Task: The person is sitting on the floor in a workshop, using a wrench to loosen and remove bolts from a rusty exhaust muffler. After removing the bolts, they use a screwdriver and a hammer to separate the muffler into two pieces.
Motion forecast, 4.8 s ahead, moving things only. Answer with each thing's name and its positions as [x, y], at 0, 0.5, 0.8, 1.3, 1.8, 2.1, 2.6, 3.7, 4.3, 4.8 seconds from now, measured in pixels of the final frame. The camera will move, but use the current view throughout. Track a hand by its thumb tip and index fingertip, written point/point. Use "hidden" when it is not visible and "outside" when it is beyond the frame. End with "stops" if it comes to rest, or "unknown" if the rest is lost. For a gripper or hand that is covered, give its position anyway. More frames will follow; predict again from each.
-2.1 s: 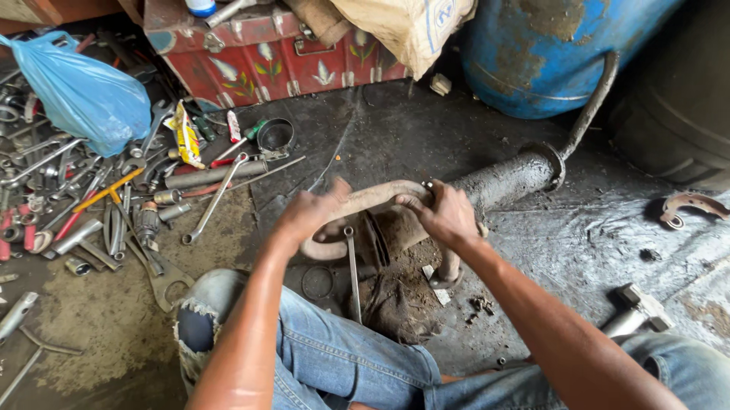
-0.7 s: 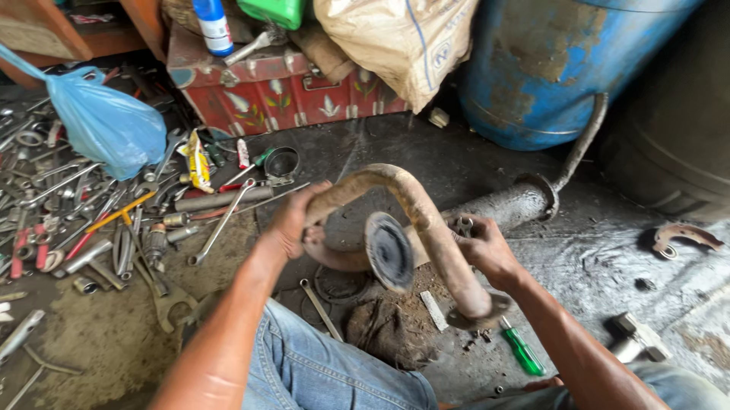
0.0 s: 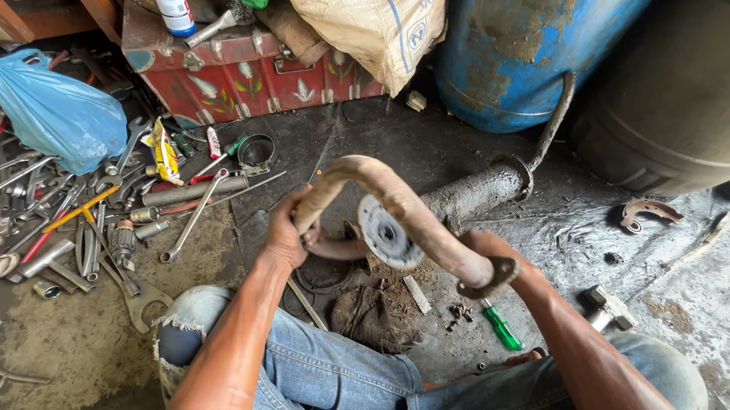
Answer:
curved rusty exhaust pipe with round end cap: [376, 196] [349, 222] [351, 228] [350, 242] [347, 251] [344, 252] [339, 250] [364, 233] [364, 230] [357, 239]
green-handled screwdriver: [498, 325] [498, 325] [498, 325] [498, 325] [498, 325] [498, 322] [494, 242] [409, 179] [405, 175] [404, 184]
small silver open-ended wrench: hidden [477, 301] [477, 301] [488, 291] [475, 301] [477, 298] [473, 264] stops
left hand: [305, 188]/[313, 210] [296, 169]/[306, 184] [321, 144]/[325, 166] [317, 171]/[323, 181] [318, 198]/[322, 201] [317, 201]/[321, 203] [331, 196]/[343, 198] [325, 197]/[327, 196] [325, 197]/[331, 200] [328, 203]/[329, 204]
right hand: [457, 255]/[459, 254] [437, 220]/[419, 241] [427, 229]/[414, 239] [432, 291]/[429, 287] [464, 282]/[454, 268] [503, 314]/[506, 306] [479, 252]/[481, 249] [418, 188]/[418, 188] [412, 183]/[414, 181] [416, 201]/[419, 198]

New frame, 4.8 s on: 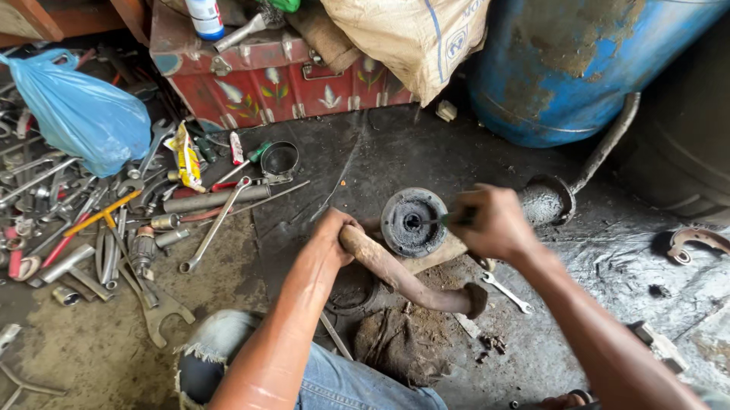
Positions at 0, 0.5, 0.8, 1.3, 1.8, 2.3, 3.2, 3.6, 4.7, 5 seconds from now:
green-handled screwdriver: [452, 219] [466, 210] [486, 203] [468, 159] [415, 206] [452, 179] [476, 195] [456, 199] [481, 248] [448, 245]
left hand: [356, 220]/[357, 222] [357, 219]/[360, 221] [352, 218]/[354, 220] [355, 218]/[359, 218] [358, 211]/[359, 211] [359, 212]/[365, 215] [358, 218]/[378, 220] [358, 219]/[358, 217] [369, 230]/[362, 216] [373, 226]/[380, 213]
right hand: [455, 229]/[458, 226] [477, 217]/[479, 211] [493, 209]/[492, 200] [515, 102]/[500, 119] [435, 138]/[434, 173] [480, 130]/[474, 162] [519, 152]/[517, 170] [453, 202]/[467, 203] [484, 257]/[480, 237] [456, 259]/[447, 243]

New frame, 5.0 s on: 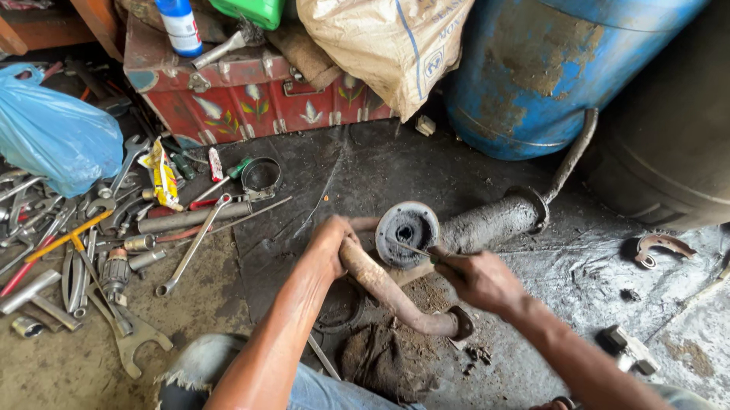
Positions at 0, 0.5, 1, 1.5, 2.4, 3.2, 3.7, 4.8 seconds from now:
curved rusty exhaust pipe with round end cap: [378, 277] [381, 287] [349, 202] [374, 193] [375, 204] [344, 192] [341, 195] [353, 194]
green-handled screwdriver: [431, 255] [461, 271] [511, 236] [481, 253] [482, 237] [460, 213] [421, 198] [422, 195]
left hand: [355, 238]/[361, 223] [352, 225]/[374, 230] [354, 176]/[349, 129] [379, 206]/[364, 176] [377, 224]/[367, 218] [344, 226]/[343, 235] [342, 233]/[336, 242] [347, 233]/[345, 247]
right hand: [439, 267]/[430, 251] [463, 282]/[452, 271] [512, 247]/[511, 235] [485, 263]/[480, 250] [477, 248]/[476, 234] [509, 162]/[492, 170] [465, 133]/[463, 132] [478, 130]/[467, 152]

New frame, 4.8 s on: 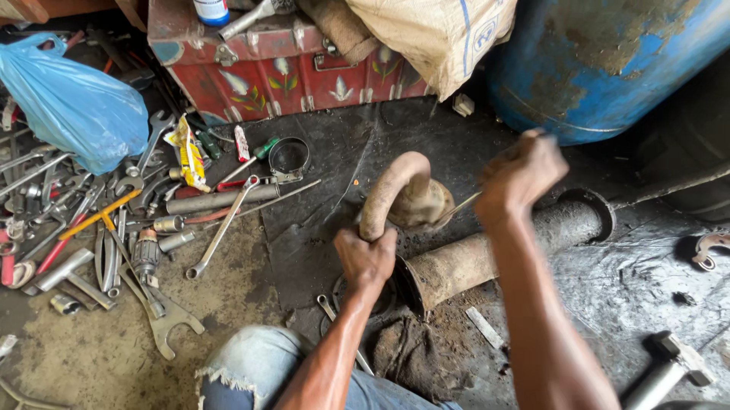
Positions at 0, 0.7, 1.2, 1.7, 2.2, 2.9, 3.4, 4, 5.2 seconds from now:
curved rusty exhaust pipe with round end cap: [394, 191] [386, 192] [377, 189] [383, 189] [373, 186] [395, 217] [394, 237] [390, 228] [378, 225]
green-handled screwdriver: [473, 198] [473, 203] [498, 185] [431, 228] [483, 185] [530, 222] [509, 173] [437, 159] [417, 141]
left hand: [386, 234]/[383, 248] [377, 234]/[374, 244] [374, 233]/[371, 241] [378, 232]/[370, 246] [371, 233]/[367, 243] [373, 235]/[366, 236] [384, 247]/[373, 242] [372, 240]/[366, 239] [357, 228]/[366, 227]
right hand: [546, 129]/[532, 153] [536, 152]/[522, 167] [579, 137]/[562, 153] [504, 171]/[488, 173] [565, 142]/[543, 152] [606, 179]/[584, 202] [575, 95]/[557, 123] [446, 86]/[448, 110] [427, 70]/[423, 92]

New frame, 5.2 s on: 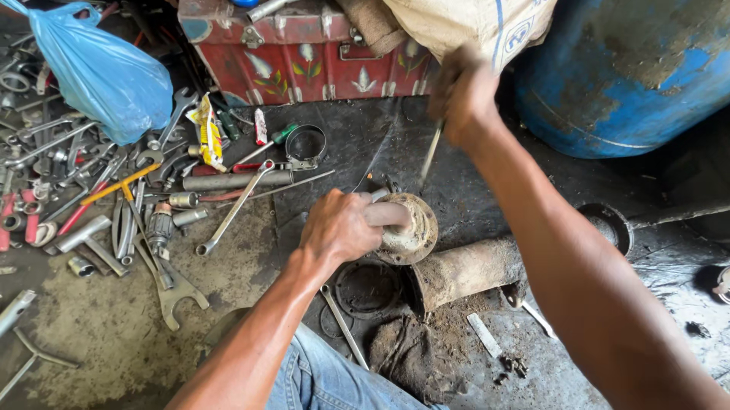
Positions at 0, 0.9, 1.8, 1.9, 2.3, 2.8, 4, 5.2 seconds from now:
green-handled screwdriver: [437, 137] [421, 166] [447, 188] [485, 182] [482, 185] [458, 199] [519, 174] [527, 165]
left hand: [369, 220]/[378, 220] [382, 218]/[378, 218] [377, 221]/[385, 215] [375, 222]/[391, 231] [377, 224]/[398, 218] [378, 224]/[397, 216] [368, 237]/[377, 208] [398, 298]/[385, 297]
right hand: [453, 64]/[447, 86] [425, 86]/[435, 108] [476, 123]/[465, 133] [533, 122]/[532, 140] [573, 159]/[550, 171] [517, 165]/[502, 178] [604, 128]/[593, 142] [613, 125]/[599, 139]

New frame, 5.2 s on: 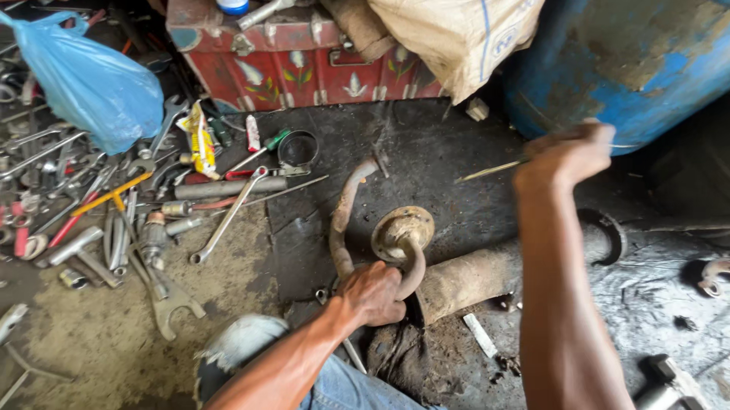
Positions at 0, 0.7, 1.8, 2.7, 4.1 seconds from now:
green-handled screwdriver: [513, 165] [517, 173] [499, 190] [417, 186] [428, 178]
left hand: [392, 300]/[379, 299] [391, 308]/[377, 311] [386, 311]/[378, 315] [385, 308]/[375, 309] [388, 308]/[373, 309]
right hand: [594, 124]/[580, 139] [579, 141]/[559, 141] [540, 153]/[532, 162] [456, 127]/[451, 142] [454, 120]/[459, 139]

